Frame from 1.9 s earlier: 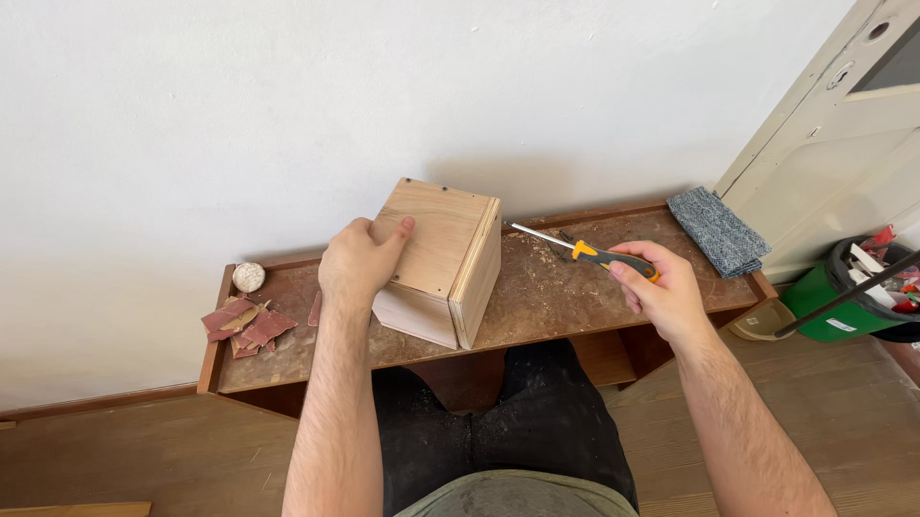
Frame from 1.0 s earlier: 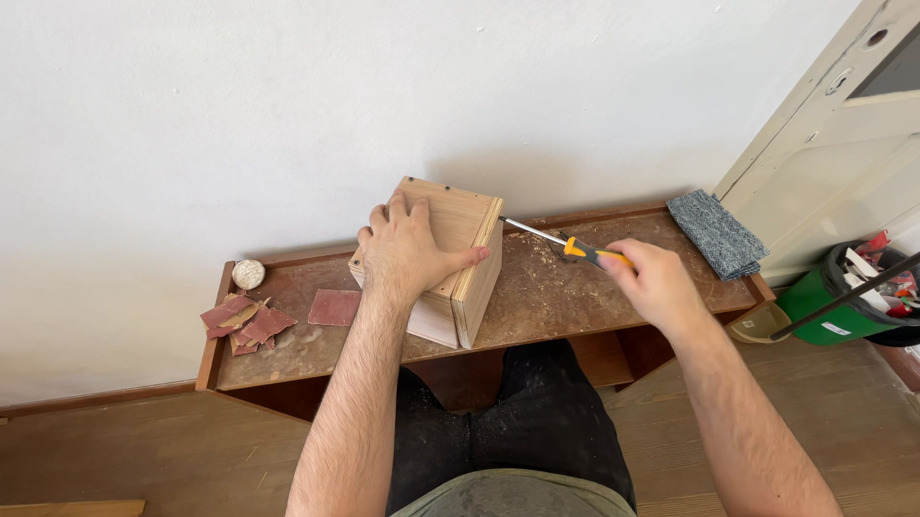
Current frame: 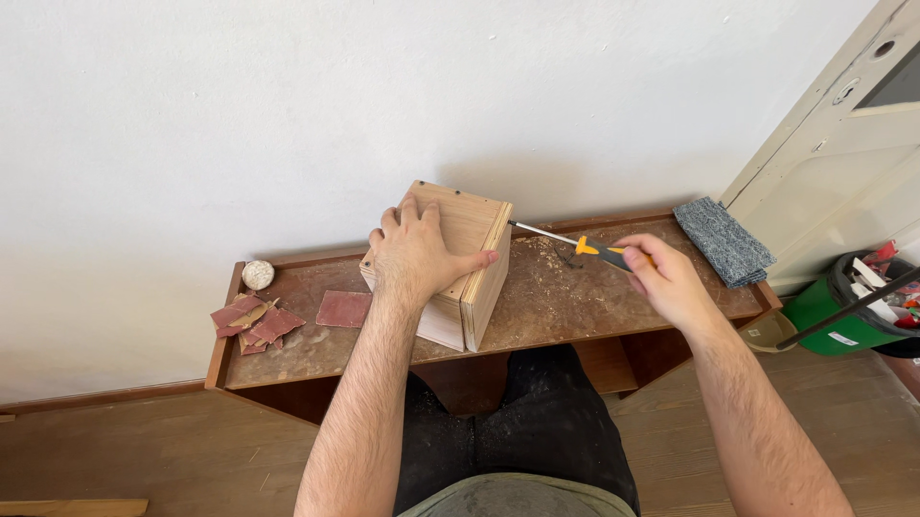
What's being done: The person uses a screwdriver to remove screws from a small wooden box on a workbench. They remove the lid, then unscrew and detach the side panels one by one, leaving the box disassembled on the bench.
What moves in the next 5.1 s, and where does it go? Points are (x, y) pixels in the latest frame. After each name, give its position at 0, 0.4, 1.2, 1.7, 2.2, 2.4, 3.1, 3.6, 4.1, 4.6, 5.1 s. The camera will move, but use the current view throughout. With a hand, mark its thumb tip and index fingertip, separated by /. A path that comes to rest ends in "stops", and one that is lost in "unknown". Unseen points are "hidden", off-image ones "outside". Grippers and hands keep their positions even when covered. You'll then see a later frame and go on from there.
right hand: (626, 250)/(614, 247) (635, 236)/(614, 269) (628, 267)/(644, 238) (616, 282)/(622, 250) (620, 280)/(635, 242) (635, 252)/(608, 254) (648, 252)/(625, 258) (653, 248)/(622, 260) (635, 264)/(634, 246) (613, 283)/(625, 259) (616, 287)/(620, 269)

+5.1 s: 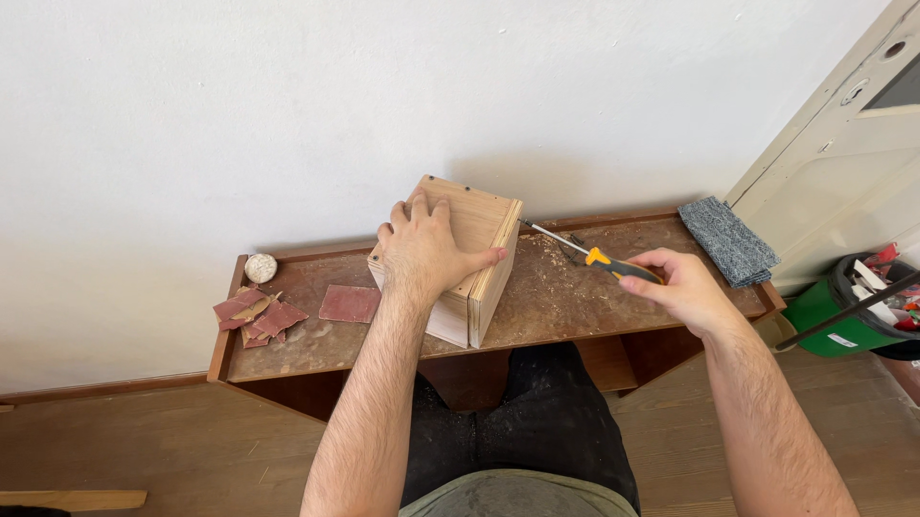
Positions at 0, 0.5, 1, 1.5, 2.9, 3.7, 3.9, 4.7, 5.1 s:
yellow and black screwdriver: (599, 258) (601, 259) (605, 257) (605, 255) (612, 256) (614, 253) (617, 258) (579, 290) (566, 277)
right hand: (621, 285)/(625, 267) (617, 285)/(621, 270) (615, 271)/(619, 263) (616, 266)/(621, 254) (610, 269)/(616, 255) (611, 266)/(618, 247) (614, 271)/(622, 252) (566, 278)/(569, 262) (527, 227)/(528, 228)

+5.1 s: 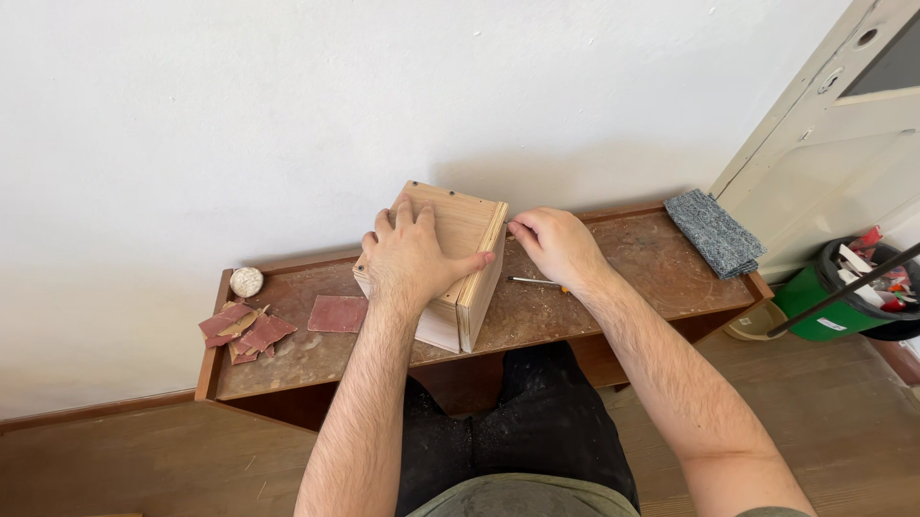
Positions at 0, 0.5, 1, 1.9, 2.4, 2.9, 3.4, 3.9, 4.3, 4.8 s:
square plywood panel: (483, 279) (483, 279) (483, 279) (483, 279) (488, 280) (526, 294) (671, 247) (678, 256) (650, 258) (638, 259)
right hand: (513, 228)/(514, 229) (520, 229)/(528, 240) (519, 227)/(517, 224) (505, 253)/(521, 206) (479, 326)/(496, 228) (550, 299)/(557, 271) (734, 232)/(739, 217) (738, 242)/(744, 231) (704, 245)/(710, 235) (686, 246)/(696, 239)

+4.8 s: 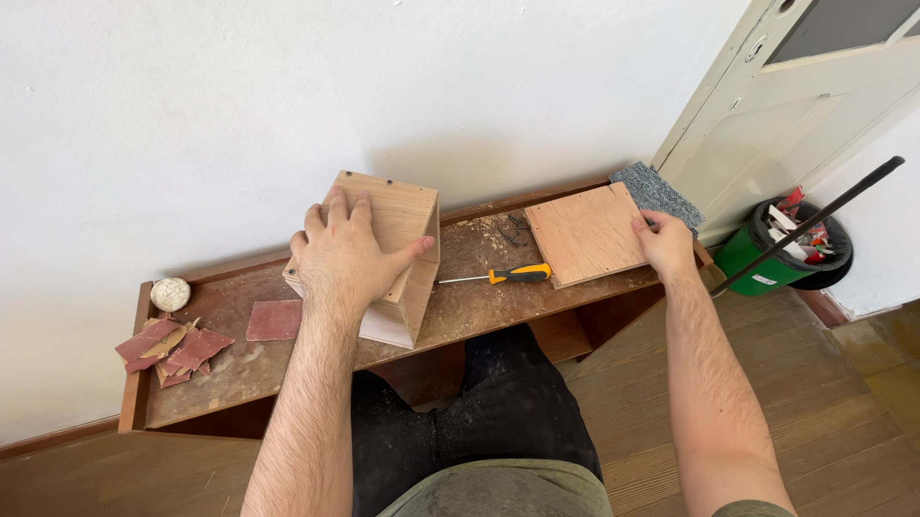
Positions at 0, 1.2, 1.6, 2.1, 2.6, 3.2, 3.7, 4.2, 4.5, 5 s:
yellow and black screwdriver: (497, 276) (603, 236) (640, 222) (617, 227) (584, 234) (535, 274) (496, 233) (520, 240) (500, 290) (491, 286)
square plywood panel: (588, 234) (580, 240) (587, 239) (565, 244) stops
pile of black screws: (513, 231) (513, 231) (513, 231) (501, 234) (487, 237) (487, 237) (488, 232) (482, 228) (476, 232) (476, 232)
left hand: (427, 243)/(363, 200) (428, 244)/(363, 201) (427, 243)/(363, 201) (427, 242)/(362, 201) (426, 242)/(361, 199) (426, 242)/(361, 199) (425, 243)/(360, 199) (427, 243)/(360, 200) (397, 226)/(344, 207) (324, 255)/(326, 251)
right hand: (632, 218)/(641, 211) (598, 250)/(612, 239) (610, 241)/(644, 229) (589, 249)/(624, 234) (565, 254)/(591, 246) (533, 286)/(549, 271) (503, 244)/(506, 223) (506, 250)/(517, 246) (492, 316)/(496, 308) (515, 292)/(511, 291)

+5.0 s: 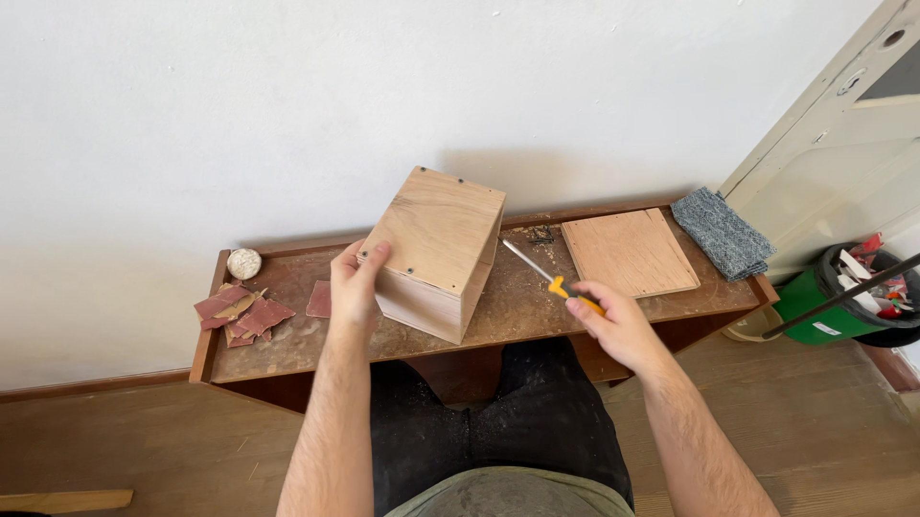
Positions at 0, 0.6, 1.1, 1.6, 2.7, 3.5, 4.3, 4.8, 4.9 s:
yellow and black screwdriver: (559, 287) (505, 182) (419, 215) (416, 211) (413, 205) (407, 207) (410, 205) stops
small black screw: (410, 270) (427, 273) (432, 272) (419, 279) stops
left hand: (394, 242)/(395, 238) (395, 252)/(397, 274) (398, 251)/(401, 268) (398, 253)/(400, 271) (426, 209)/(406, 162) (430, 210)/(418, 180) (443, 207)/(394, 186) (445, 207)/(423, 164) (436, 206)/(416, 172)
right hand: (571, 300)/(567, 299) (513, 167)/(548, 122) (392, 185)/(410, 154) (387, 186)/(398, 154) (393, 201)/(396, 166) (384, 182)/(363, 152) (389, 167)/(402, 147) (397, 162)/(388, 140) (405, 164)/(377, 125)

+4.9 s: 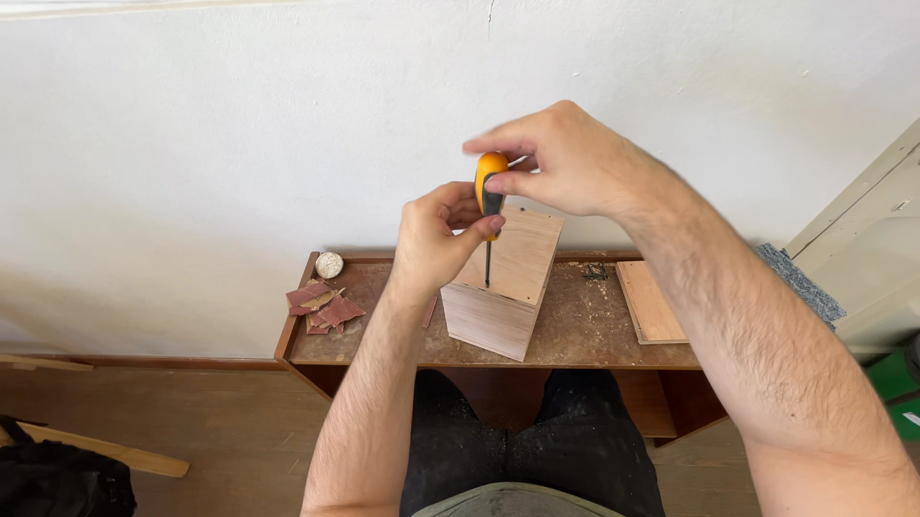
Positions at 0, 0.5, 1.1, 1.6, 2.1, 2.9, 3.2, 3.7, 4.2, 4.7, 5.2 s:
left hand: (508, 224)/(494, 195) (496, 223)/(481, 194) (497, 228)/(463, 207) (507, 220)/(476, 197) (498, 221)/(483, 198) (503, 224)/(487, 202) (502, 224)/(469, 207) (506, 221)/(484, 202) (496, 223)/(488, 202) (498, 231)/(474, 219) (507, 227)/(470, 213)
right hand: (491, 185)/(473, 153) (478, 187)/(473, 156) (448, 197)/(464, 167) (461, 187)/(456, 157) (456, 185)/(449, 148) (460, 188)/(457, 159) (454, 204)/(468, 166) (460, 185)/(459, 151) (459, 182)/(453, 152) (449, 211)/(472, 162) (463, 196)/(473, 172)

